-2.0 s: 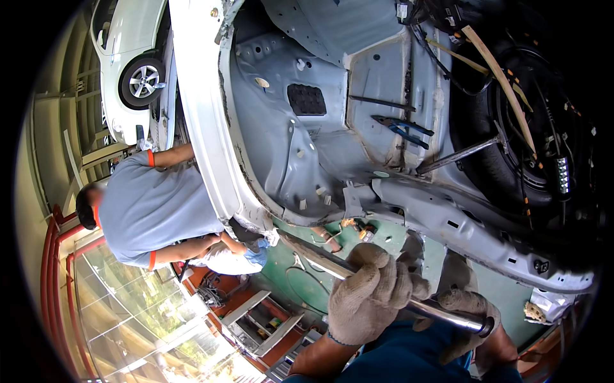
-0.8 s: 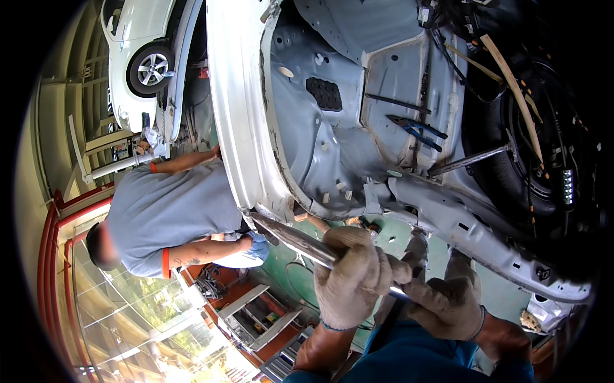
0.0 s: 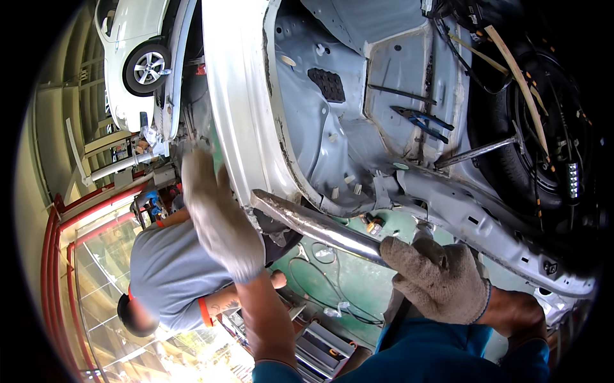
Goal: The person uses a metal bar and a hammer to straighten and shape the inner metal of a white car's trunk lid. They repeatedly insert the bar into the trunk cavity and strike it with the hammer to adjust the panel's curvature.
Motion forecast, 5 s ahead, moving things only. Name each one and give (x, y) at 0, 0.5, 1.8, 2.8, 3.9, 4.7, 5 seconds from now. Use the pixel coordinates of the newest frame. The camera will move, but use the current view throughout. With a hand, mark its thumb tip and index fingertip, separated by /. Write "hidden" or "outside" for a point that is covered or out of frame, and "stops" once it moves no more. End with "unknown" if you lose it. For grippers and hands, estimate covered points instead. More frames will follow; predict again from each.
flat metal pry bar: (347, 239) (345, 253) (322, 258) (330, 249) (329, 254) (329, 248) (327, 249)
left hand: (216, 182)/(198, 157) (217, 135)/(215, 110) (203, 167)/(190, 147) unknown
right hand: (395, 282)/(381, 242) (378, 288)/(360, 247) (353, 295)/(342, 252) (364, 292)/(350, 237) (367, 293)/(348, 246) (369, 299)/(356, 235) (367, 303)/(354, 248)

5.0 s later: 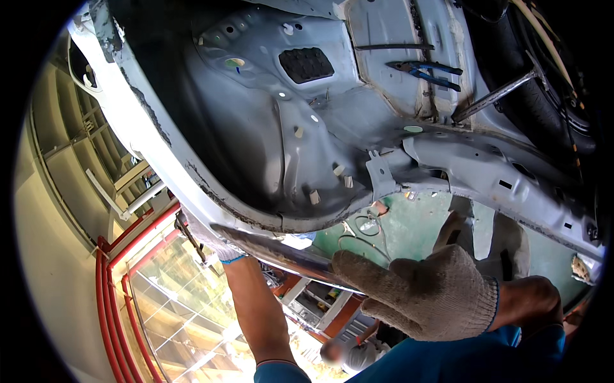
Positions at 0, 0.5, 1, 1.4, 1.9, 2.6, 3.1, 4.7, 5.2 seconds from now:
flat metal pry bar: (315, 266) (321, 268) (323, 270) (328, 266) (340, 268) (397, 234) (410, 235) (367, 283) (387, 272)
left hand: (193, 200)/(190, 179) (197, 196)/(190, 175) (196, 187)/(192, 165) (186, 174)/(195, 152) (186, 171)/(193, 137) (261, 220)/(274, 162) (285, 225)/(299, 168) (311, 315)/(310, 274) (352, 281)/(381, 242)
right hand: (370, 317)/(344, 263) (369, 309)/(346, 256) (370, 306)/(343, 259) (374, 306)/(348, 255) (373, 306)/(357, 250) (403, 274)/(402, 241) (409, 269)/(416, 247) (413, 305)/(418, 269) (433, 302)/(438, 254)

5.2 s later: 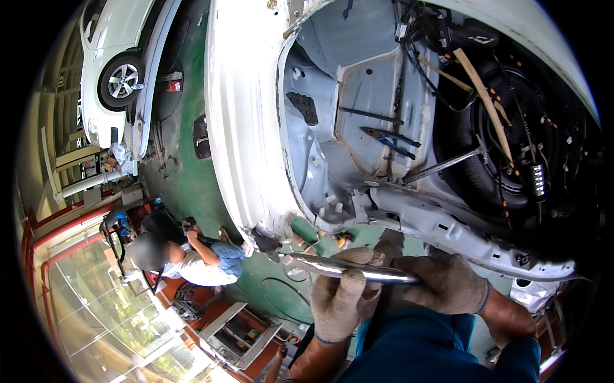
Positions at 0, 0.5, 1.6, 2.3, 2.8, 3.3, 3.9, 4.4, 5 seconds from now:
flat metal pry bar: (369, 273) (338, 249) (335, 252) (331, 251) (337, 254) (330, 256) (329, 261) stops
left hand: (354, 272)/(364, 251) (343, 266)/(346, 247) (250, 210)/(217, 171) (237, 213)/(211, 167) (262, 211)/(223, 175) (257, 212)/(218, 173) (243, 217)/(213, 180) (251, 214)/(215, 178) (223, 190)/(211, 150)
right hand: (403, 296)/(402, 263) (387, 283)/(392, 250) (369, 288)/(371, 250) (374, 286)/(377, 248) (367, 292)/(371, 258) (367, 293)/(369, 249) (358, 298)/(359, 264) (351, 304)/(351, 269) (362, 304)/(366, 262)

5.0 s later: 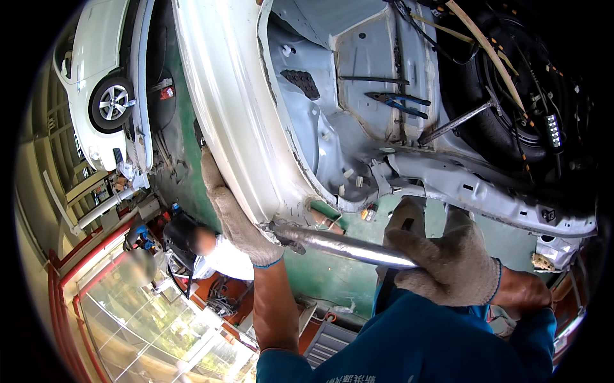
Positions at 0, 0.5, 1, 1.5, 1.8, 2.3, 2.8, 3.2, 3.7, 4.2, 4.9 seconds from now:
flat metal pry bar: (360, 251) (367, 258) (424, 272) (460, 226) (452, 123) (407, 57) (392, 57) (397, 56) stops
steel-handled body hammer: (457, 122) (457, 122) (457, 122) (457, 122) (457, 122) (457, 122) (457, 122) (458, 121) (486, 127) (427, 167) (398, 169)
left hand: (228, 187)/(209, 147) (215, 188)/(215, 142) (312, 226)/(309, 179) (289, 208)/(285, 190) (265, 83)/(185, 43) (215, 40)/(172, 13) (211, 53)/(174, 32) (213, 50)/(177, 31) (213, 34)/(174, 18) (205, 38)/(170, 27) (209, 38)/(172, 24)
right hand: (397, 285)/(396, 238) (400, 280)/(398, 248) (452, 289)/(464, 276) (482, 248)/(487, 240) (453, 157)/(458, 160) (416, 80)/(419, 73) (408, 87)/(416, 71) (454, 117)/(454, 124) (479, 89)/(477, 96) (405, 189)/(392, 148) (397, 178)/(353, 148)

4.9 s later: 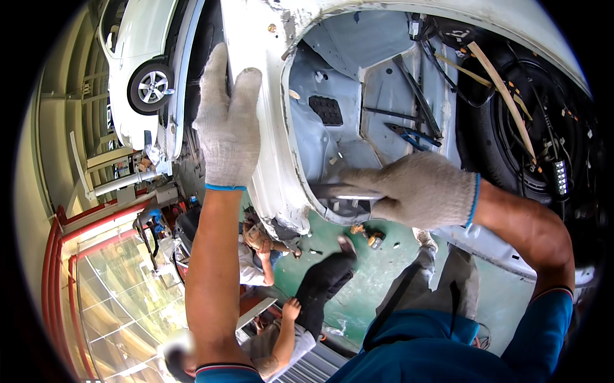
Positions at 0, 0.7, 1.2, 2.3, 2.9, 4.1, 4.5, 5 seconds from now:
steel-handled body hammer: (369, 192) (357, 153) (358, 127) (357, 180) (355, 178) (358, 170) (356, 182) (386, 129)
right hand: (383, 204)/(352, 174) (378, 181)/(351, 159) (382, 163)/(351, 135) (375, 186)/(342, 175) (365, 183)/(360, 173) (369, 179)/(363, 170) (357, 189)/(346, 180) (379, 154)/(387, 145)

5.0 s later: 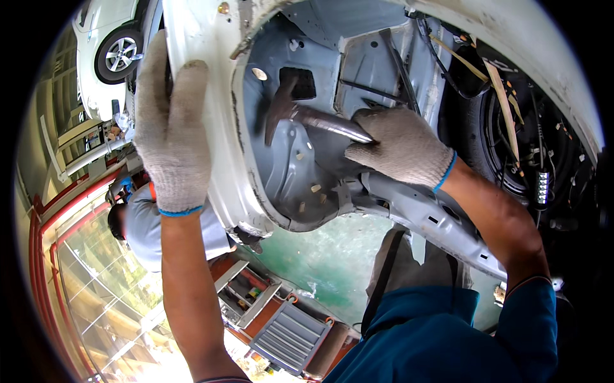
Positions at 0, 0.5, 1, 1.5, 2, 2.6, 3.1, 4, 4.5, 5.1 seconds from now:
steel-handled body hammer: (366, 137) (414, 180) (420, 184) (425, 195) (422, 200) (417, 208) (417, 194) (415, 280) (346, 136) (313, 139)
left hand: (191, 67)/(166, 38) (167, 73)/(173, 42) (180, 83)/(175, 57) (186, 74)/(178, 55) (184, 83)/(171, 68) (192, 79)/(174, 64) (179, 145)/(152, 116) (371, 311)/(376, 293) (188, 138)/(183, 108) (188, 134)/(181, 103)
right hand: (354, 148)/(364, 137) (397, 174)/(401, 176) (408, 198)/(418, 181) (406, 214)/(422, 191) unknown

